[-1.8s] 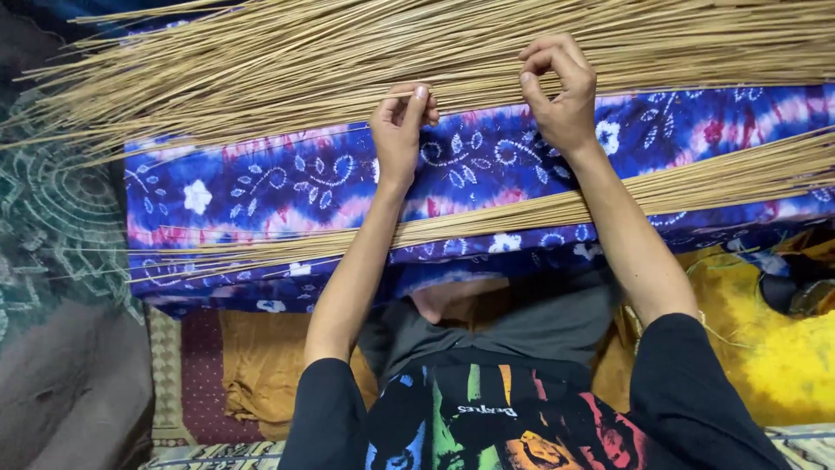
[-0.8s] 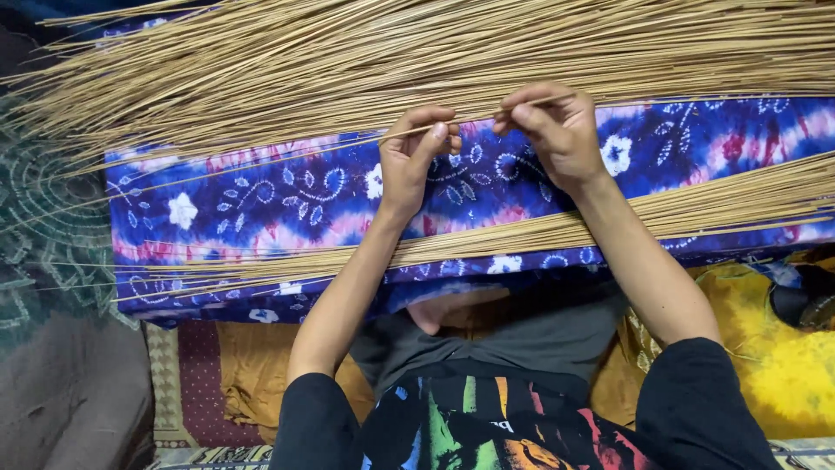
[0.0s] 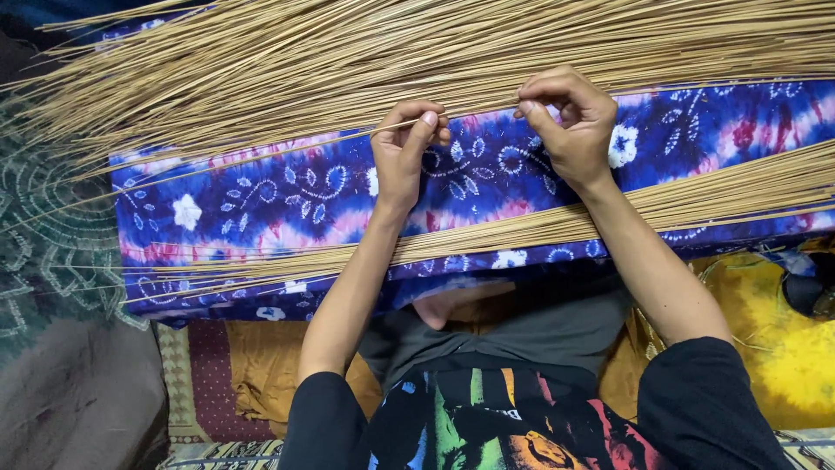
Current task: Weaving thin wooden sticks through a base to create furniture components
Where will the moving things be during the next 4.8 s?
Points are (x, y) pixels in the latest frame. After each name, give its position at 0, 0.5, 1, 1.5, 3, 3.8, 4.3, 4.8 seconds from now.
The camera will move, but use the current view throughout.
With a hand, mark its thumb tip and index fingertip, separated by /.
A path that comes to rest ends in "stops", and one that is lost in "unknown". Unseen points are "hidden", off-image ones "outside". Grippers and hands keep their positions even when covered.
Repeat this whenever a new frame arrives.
long thin wooden stick: (267, 157) (261, 161) (264, 162) (263, 163) (268, 181) (270, 174) (279, 159) (307, 176)
left hand: (435, 118)/(437, 109) (442, 118)/(444, 109) (439, 120)/(441, 109) (433, 119)/(437, 106) (443, 128)/(447, 117) (442, 130)/(446, 105) (442, 120)/(450, 113) (458, 142)/(458, 131)
right hand: (521, 102)/(525, 96) (512, 105)/(514, 111) (545, 83)/(528, 89) (568, 73)/(563, 79) (597, 75)/(597, 72) (531, 99)/(526, 101) (536, 97)/(530, 94) (518, 128)/(520, 117)

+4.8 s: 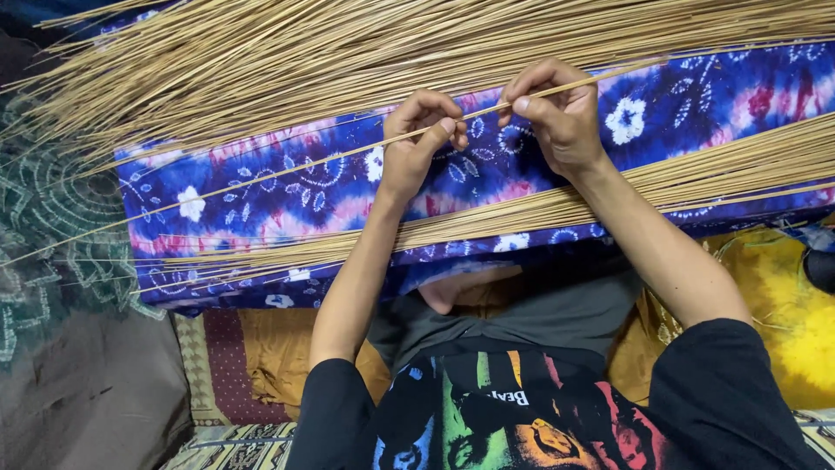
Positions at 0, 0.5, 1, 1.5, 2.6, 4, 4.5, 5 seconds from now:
long thin wooden stick: (300, 167) (328, 156) (352, 139) (362, 142) (408, 136) (409, 134) (375, 132) (432, 111)
left hand: (454, 124)/(454, 113) (449, 125)/(447, 114) (445, 124)/(443, 115) (446, 129)/(444, 118) (460, 131)/(456, 119) (449, 124)/(448, 116) (437, 119)/(435, 111) (412, 120)/(407, 110)
right hand: (516, 107)/(518, 94) (506, 112)/(511, 97) (507, 114)/(512, 100) (512, 113)/(516, 101) (502, 118)/(505, 104) (505, 113)/(508, 98) (506, 105)/(510, 93) (518, 97)/(519, 85)

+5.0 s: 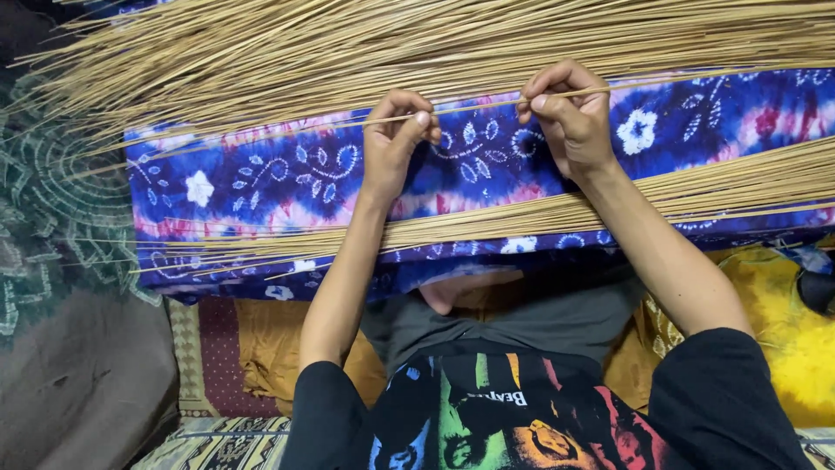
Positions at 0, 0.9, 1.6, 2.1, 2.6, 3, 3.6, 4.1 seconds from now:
long thin wooden stick: (450, 111) (448, 130) (471, 124) (493, 112) (496, 115) (502, 125) (533, 118) (549, 119)
left hand: (429, 119)/(425, 108) (454, 136)/(451, 125) (457, 130)/(456, 121) (439, 123)/(439, 114) (438, 127)/(437, 118) (460, 137)/(459, 127) stops
right hand: (534, 104)/(537, 92) (507, 129)/(509, 115) (508, 124)/(510, 112) (523, 113)/(526, 101) (522, 117)/(522, 105) (502, 129)/(502, 118) (505, 128)/(508, 116) (493, 135)/(494, 125)

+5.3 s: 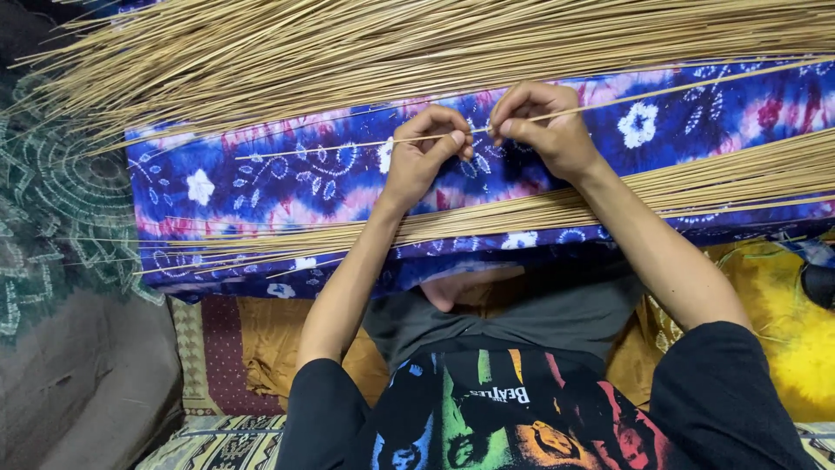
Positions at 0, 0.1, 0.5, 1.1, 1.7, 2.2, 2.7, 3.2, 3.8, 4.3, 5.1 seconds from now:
long thin wooden stick: (624, 99) (627, 101) (653, 93) (674, 90) (712, 82) (736, 79) (748, 74) (759, 72) (721, 104) (679, 92) (634, 95)
left hand: (463, 138)/(464, 127) (464, 137)/(463, 127) (455, 130)/(454, 120) (456, 128)/(452, 118) (459, 127)/(456, 117) (452, 126)/(449, 117) (428, 123)/(428, 114) (346, 93)/(338, 79) (435, 119)/(432, 109) (458, 138)/(457, 127) (428, 129)/(431, 119)
right hand: (499, 131)/(499, 124) (501, 130)/(500, 122) (516, 117)/(519, 108) (512, 117)/(515, 107) (514, 116)/(516, 106) (514, 116)/(515, 107) (516, 113)/(518, 104) (536, 101)/(536, 91) (513, 113)/(511, 100) (495, 130)/(495, 120) (513, 115)/(513, 104)

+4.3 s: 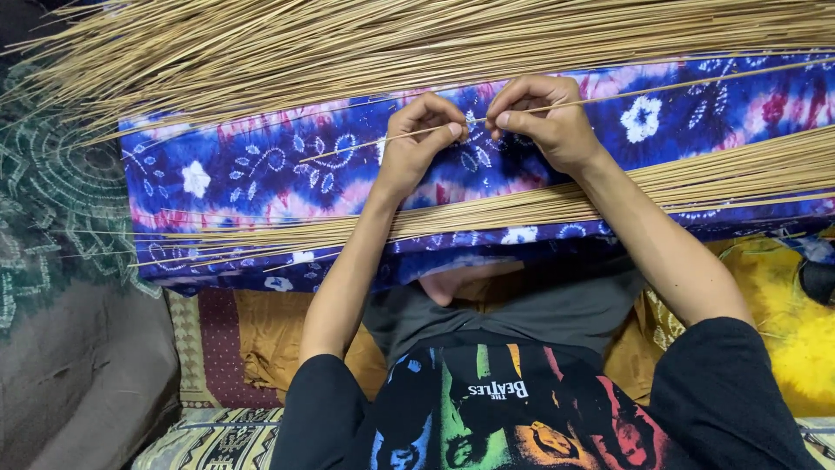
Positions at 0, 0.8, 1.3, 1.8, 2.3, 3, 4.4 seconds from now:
long thin wooden stick: (684, 85) (637, 87) (615, 97) (623, 94) (618, 90) (629, 71) (567, 80)
left hand: (458, 131)/(457, 120) (427, 122)/(430, 112) (438, 122)/(442, 115) (434, 116)/(437, 110) (429, 119)/(436, 111) (435, 116)/(439, 107) (433, 116)/(439, 105)
right hand: (495, 123)/(495, 113) (513, 108)/(514, 97) (495, 117)/(493, 106) (492, 110)/(486, 102) (494, 109)/(488, 98) (499, 101)/(499, 89) (508, 102)/(504, 88)

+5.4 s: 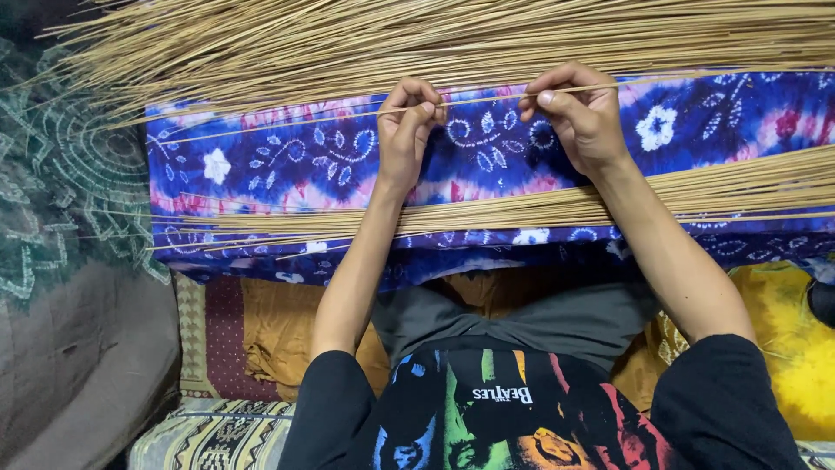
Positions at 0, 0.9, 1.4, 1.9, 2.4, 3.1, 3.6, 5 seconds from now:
long thin wooden stick: (541, 93) (515, 98) (508, 109) (494, 114) (477, 115) (458, 115) (450, 117) (418, 120)
left hand: (430, 110)/(432, 100) (426, 115)/(427, 104) (458, 120)/(460, 113) (462, 126)/(462, 116) (461, 124)/(461, 115) (449, 121)/(452, 111) (455, 119)/(458, 110) (446, 117)/(449, 109)
right hand: (541, 99)/(536, 88) (543, 99)/(541, 87) (534, 111)/(531, 99) (521, 116)/(518, 105) (529, 110)/(526, 100) (538, 106)/(535, 94) (532, 107)/(529, 97) (546, 104)/(546, 92)

